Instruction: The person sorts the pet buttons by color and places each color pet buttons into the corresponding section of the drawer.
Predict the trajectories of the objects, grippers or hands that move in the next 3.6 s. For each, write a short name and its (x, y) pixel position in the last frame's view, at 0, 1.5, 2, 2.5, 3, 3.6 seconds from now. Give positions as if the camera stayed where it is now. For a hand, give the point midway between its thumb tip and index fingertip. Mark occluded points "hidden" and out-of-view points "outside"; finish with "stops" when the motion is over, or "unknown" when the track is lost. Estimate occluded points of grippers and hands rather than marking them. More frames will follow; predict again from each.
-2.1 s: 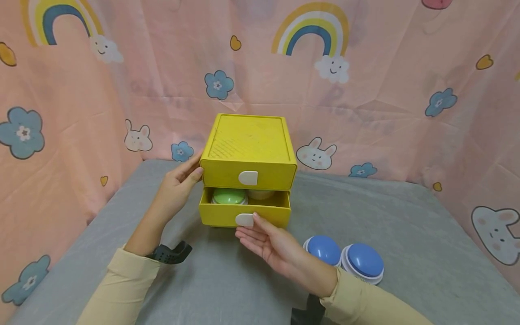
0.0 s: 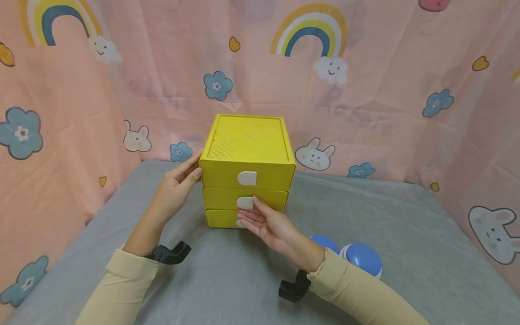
yellow drawer with white tab: (241, 218) (244, 219) (244, 221) (244, 230) (242, 241) (241, 254)
right hand: (257, 200) (257, 223) (255, 224) (254, 241) (253, 265) (250, 293)

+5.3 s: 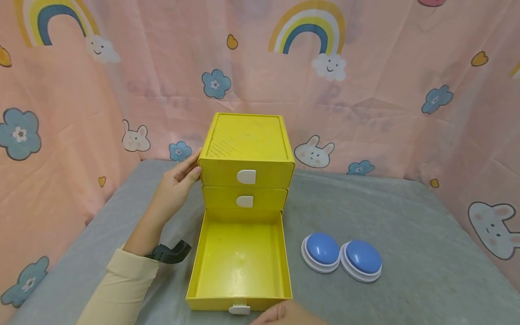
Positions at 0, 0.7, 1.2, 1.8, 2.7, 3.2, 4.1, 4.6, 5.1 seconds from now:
blue pet button with white base: (322, 251) (322, 251) (322, 251) (321, 251) (304, 235) (266, 240) (234, 260) (222, 271) (221, 273)

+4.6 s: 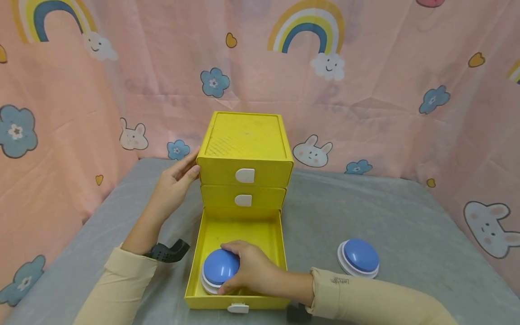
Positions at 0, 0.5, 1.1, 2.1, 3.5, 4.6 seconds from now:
blue pet button with white base: (359, 258) (359, 258) (359, 258) (359, 258) (349, 246) (273, 232)
right hand: (226, 266) (226, 267) (289, 244) (375, 242) (357, 240) (283, 227)

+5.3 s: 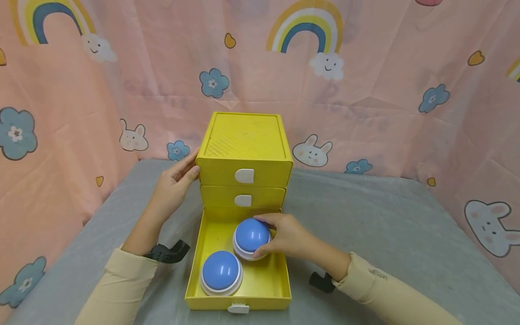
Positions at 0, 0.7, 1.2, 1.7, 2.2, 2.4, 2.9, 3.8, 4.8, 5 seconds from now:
yellow drawer with white tab: (239, 262) (239, 262) (239, 262) (239, 262) (239, 262) (239, 262) (239, 263) (239, 253) (240, 237) (240, 234)
right hand: (261, 235) (261, 240) (258, 253) (262, 297) outside outside (248, 322) (247, 290) (248, 254) (248, 248)

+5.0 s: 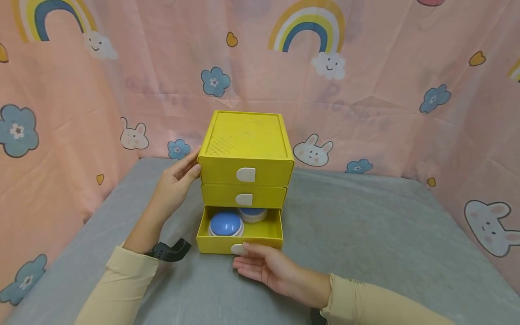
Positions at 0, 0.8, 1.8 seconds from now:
yellow drawer with white tab: (241, 233) (242, 221) (243, 216)
right hand: (249, 247) (251, 225) (253, 216)

